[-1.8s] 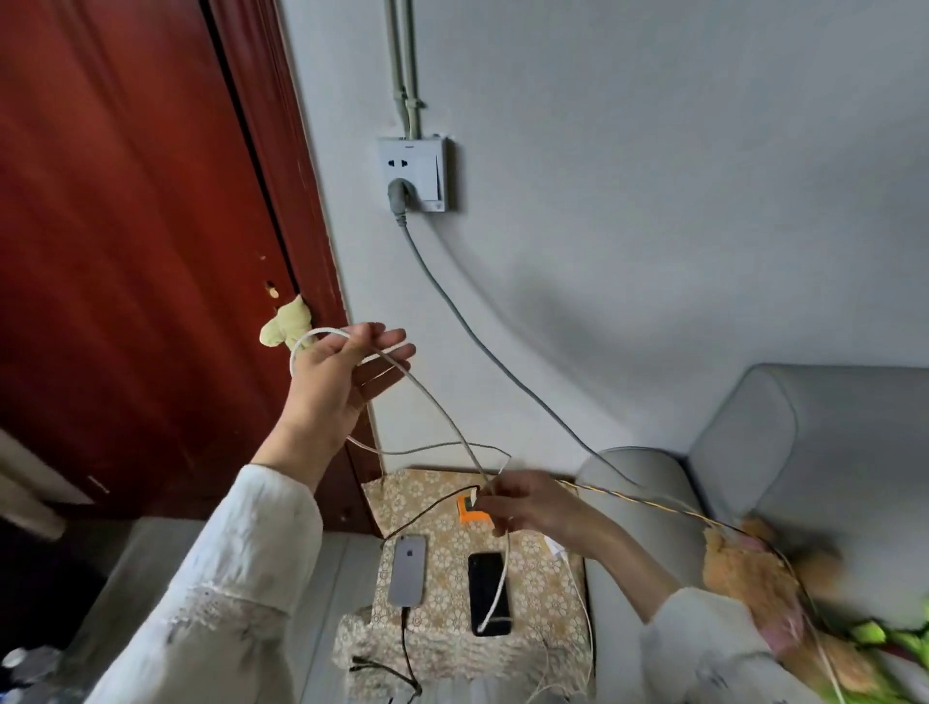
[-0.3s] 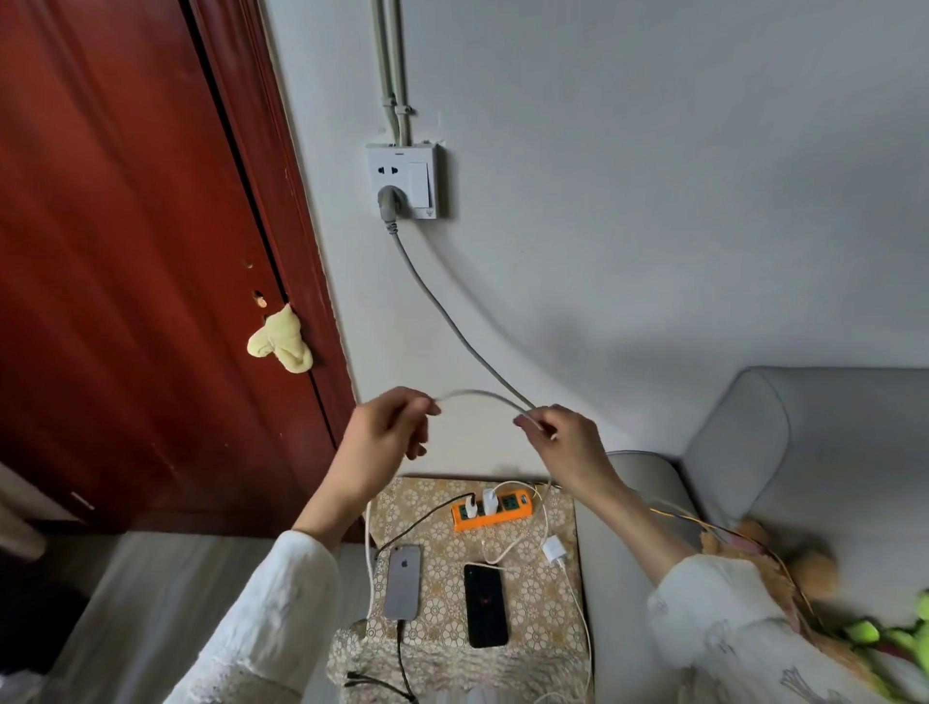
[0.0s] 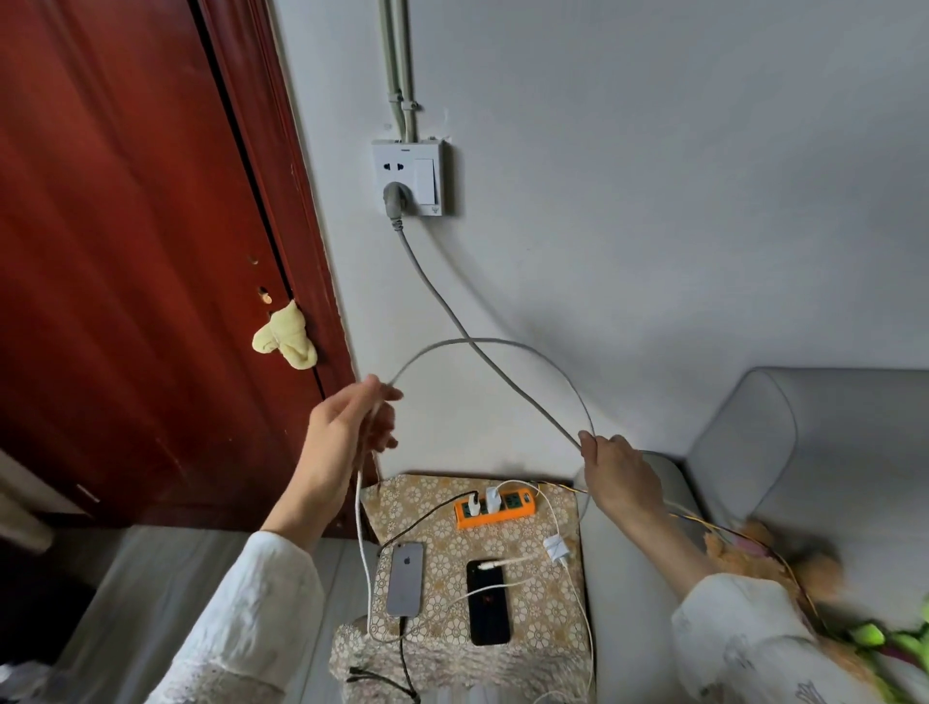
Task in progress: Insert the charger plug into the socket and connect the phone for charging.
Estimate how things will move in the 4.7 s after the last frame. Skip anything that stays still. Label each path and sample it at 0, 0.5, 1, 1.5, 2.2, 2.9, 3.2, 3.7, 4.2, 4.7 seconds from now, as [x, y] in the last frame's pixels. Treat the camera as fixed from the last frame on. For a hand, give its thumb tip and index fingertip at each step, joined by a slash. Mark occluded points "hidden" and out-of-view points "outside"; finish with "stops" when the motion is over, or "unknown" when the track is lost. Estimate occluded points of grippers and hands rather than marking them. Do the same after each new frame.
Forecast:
black phone with spider case: [488, 602] [488, 602] [488, 602] [488, 602] [481, 589] [473, 612] [477, 609] [479, 612] [478, 619] [482, 605]
white charging cable: [464, 341] [477, 475] [506, 557] [462, 624] [407, 599] [409, 596] [412, 596] [416, 596] [415, 599] [417, 637]
left hand: [379, 375]/[403, 399] [478, 459]/[490, 476] [450, 462]/[462, 473] [423, 518]/[447, 524] [417, 628]/[428, 628] [437, 630]/[443, 636] [453, 632]/[456, 628] [453, 634]/[454, 645] [451, 654]/[452, 672] [381, 682]/[378, 646]
right hand: [588, 431]/[591, 453] [541, 424]/[528, 409] [488, 497]/[483, 497] [457, 642]/[462, 654] [459, 605]/[507, 583] [471, 602]/[470, 629] [471, 589]/[471, 620] [467, 600]/[473, 618] [459, 614]/[468, 630] [468, 609]/[476, 619]

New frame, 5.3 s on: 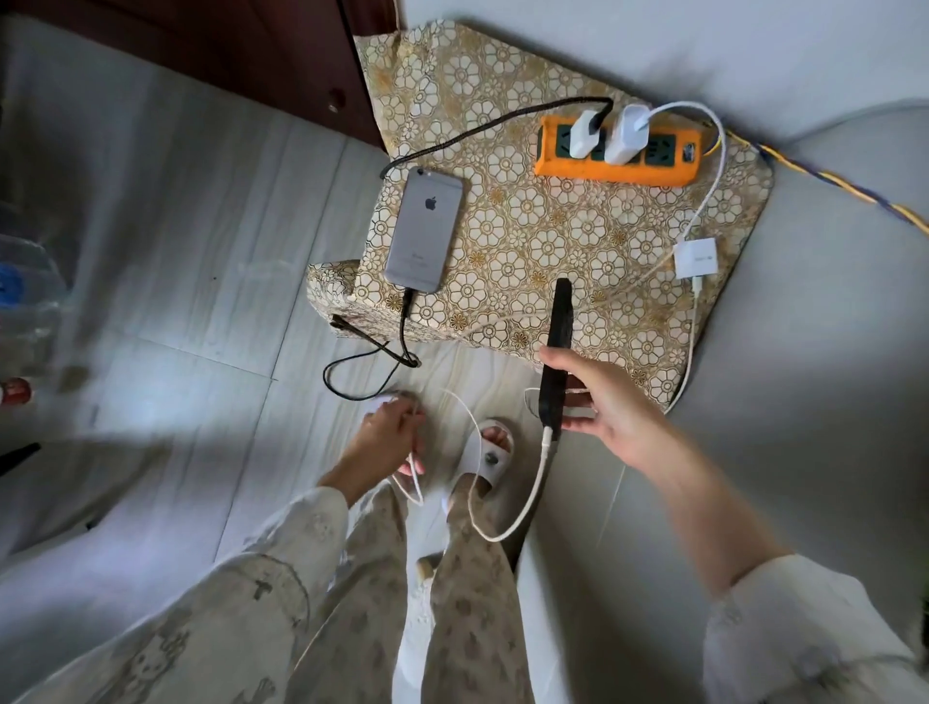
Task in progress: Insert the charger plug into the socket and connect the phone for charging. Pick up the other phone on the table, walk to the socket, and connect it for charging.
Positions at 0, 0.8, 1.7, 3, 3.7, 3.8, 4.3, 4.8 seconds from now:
black phone with spider case: [556, 357] [497, 243] [457, 243] hidden hidden hidden hidden hidden
white charging cable: [421, 464] [484, 367] stops
left hand: [412, 415]/[423, 421] [384, 326]/[397, 255] [380, 300]/[365, 248] unknown
right hand: [535, 355]/[536, 369] [460, 252]/[536, 248] [439, 298]/[478, 270] unknown

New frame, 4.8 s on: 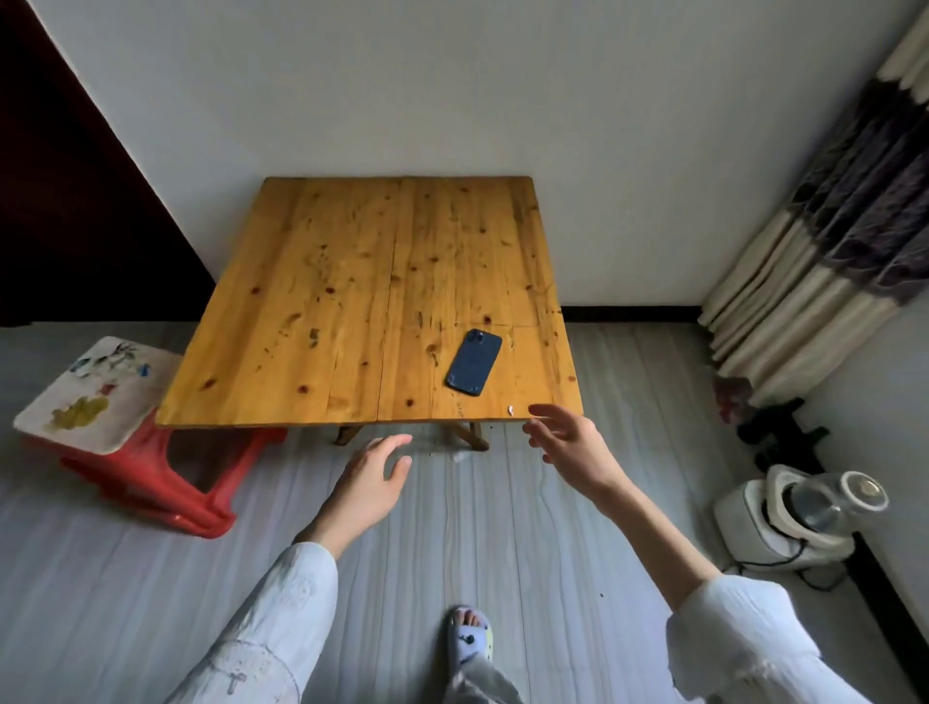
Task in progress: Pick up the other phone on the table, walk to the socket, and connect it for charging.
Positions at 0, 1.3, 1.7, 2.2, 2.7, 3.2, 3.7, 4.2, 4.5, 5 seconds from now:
dark blue phone: [473, 361] [477, 384] [551, 454] outside hidden hidden hidden hidden hidden hidden
left hand: [406, 456]/[410, 433] [388, 397]/[383, 368] [438, 437]/[447, 422] outside unknown
right hand: [527, 419]/[523, 409] [453, 388]/[492, 392] [521, 452]/[553, 466] outside unknown

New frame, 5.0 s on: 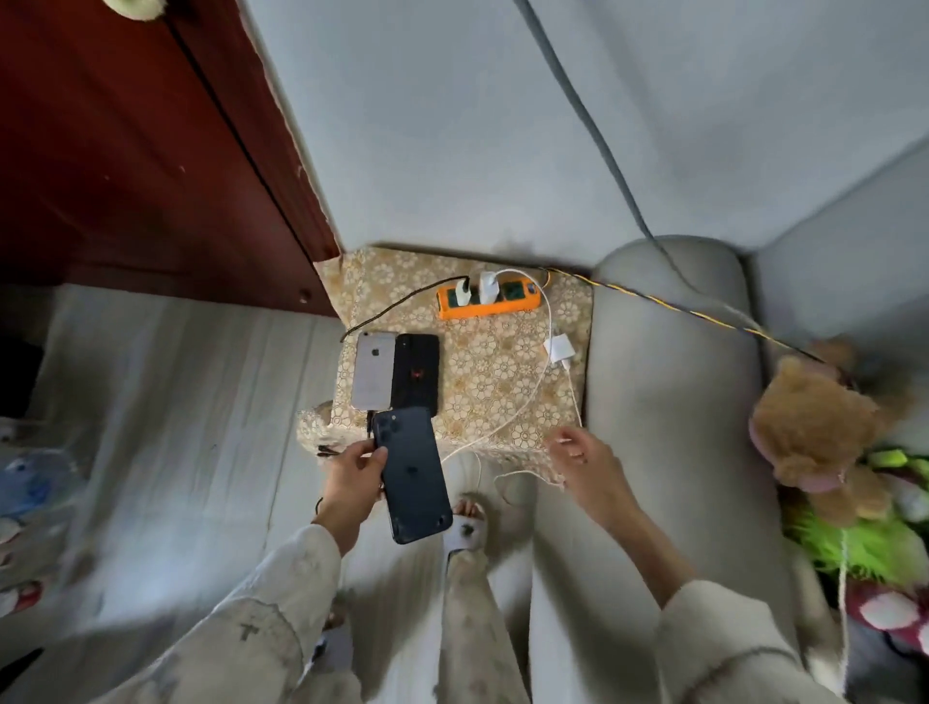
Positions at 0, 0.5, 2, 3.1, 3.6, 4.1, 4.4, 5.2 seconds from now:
dark blue phone: [412, 473] [469, 393] [475, 383] stops
white charger plug: [559, 348] [559, 348] [518, 281] stops
white charging cable: [578, 418] [578, 418] [583, 386] [584, 382] [583, 387] [574, 448] [549, 475] [485, 380]
left hand: [382, 450]/[389, 445] [450, 373]/[448, 371] [442, 405]/[414, 347] [440, 405]/[413, 346] [440, 406]/[415, 348] [433, 413]/[420, 371] [454, 475]/[449, 451] [427, 301]/[452, 317]
right hand: [548, 438]/[548, 428] [554, 369]/[571, 356] [529, 287]/[518, 258] [517, 294]/[510, 271] [510, 301]/[514, 257] [557, 434]/[558, 445] [545, 463]/[537, 468] [491, 448]/[480, 415]

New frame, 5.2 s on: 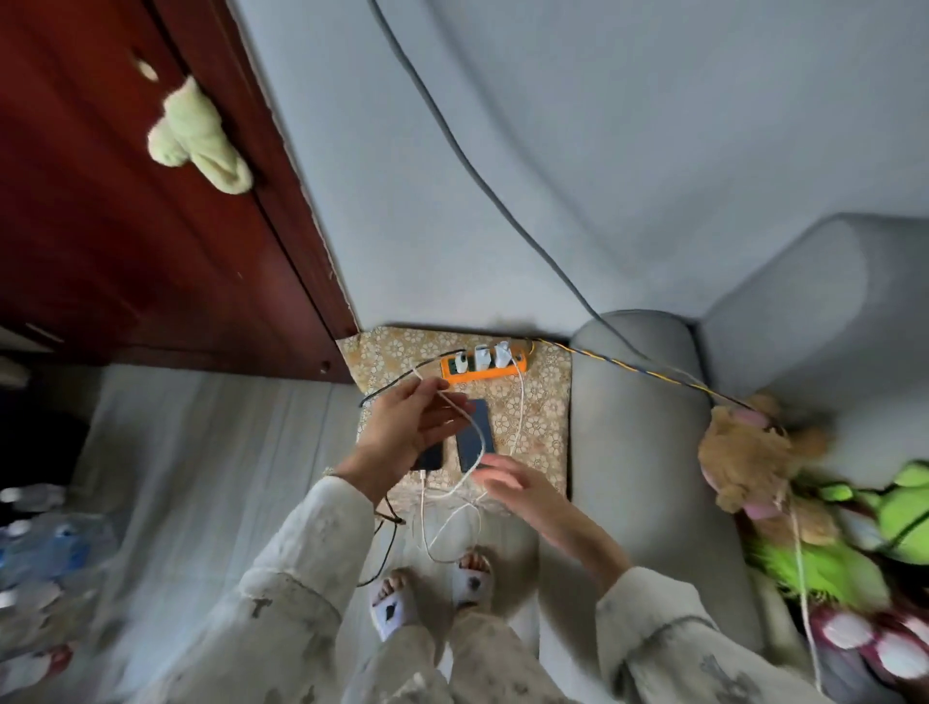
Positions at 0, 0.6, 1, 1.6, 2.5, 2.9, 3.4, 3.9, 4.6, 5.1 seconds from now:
dark blue phone: [475, 434] [475, 434] [475, 434] [475, 434] [475, 434] [475, 434] [472, 436] [473, 436] [481, 435] [453, 434]
white charging cable: [476, 433] [494, 440] [500, 456] [501, 421] [568, 508] [519, 464] [549, 412] [546, 453] [545, 471] [540, 453]
left hand: [431, 378]/[448, 388] [413, 399]/[428, 403] [452, 362]/[463, 379] [485, 442]/[495, 445] [442, 452]/[452, 456] [445, 457]/[444, 453] [477, 438]/[451, 440] [478, 442]/[449, 438] [479, 438]/[467, 436] [456, 436]/[455, 432]
right hand: [480, 482]/[473, 459] [582, 395]/[574, 392] [489, 427]/[474, 428] [549, 347]/[517, 364] [568, 397]/[551, 411] [496, 405]/[489, 417] [516, 412]/[505, 422] [535, 443]/[523, 451] [513, 444]/[501, 449] [504, 455]/[496, 460]

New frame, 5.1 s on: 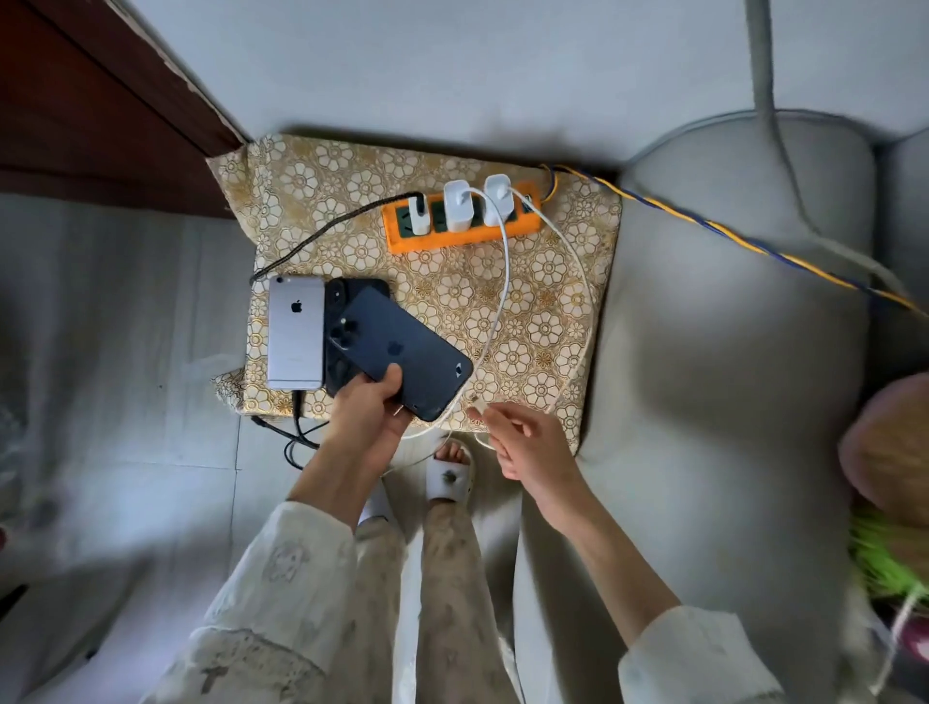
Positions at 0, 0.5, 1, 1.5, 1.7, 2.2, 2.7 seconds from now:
dark blue phone: [401, 353] [415, 367] [412, 370] [461, 382] [486, 395] [530, 363] [511, 341]
white charging cable: [549, 406] [549, 412] [553, 411] [550, 414] [558, 404] [525, 479] [515, 438]
left hand: [401, 366]/[403, 351] [417, 382]/[426, 368] [415, 389]/[422, 370] [452, 402]/[456, 384] [474, 412]/[473, 392] [371, 403]/[367, 342] [358, 400]/[363, 348]
right hand: [484, 410]/[469, 414] [482, 423]/[469, 413] [486, 427]/[469, 442] [512, 444]/[503, 435] [521, 432]/[511, 424] [553, 397]/[541, 383] [525, 379]/[521, 365]

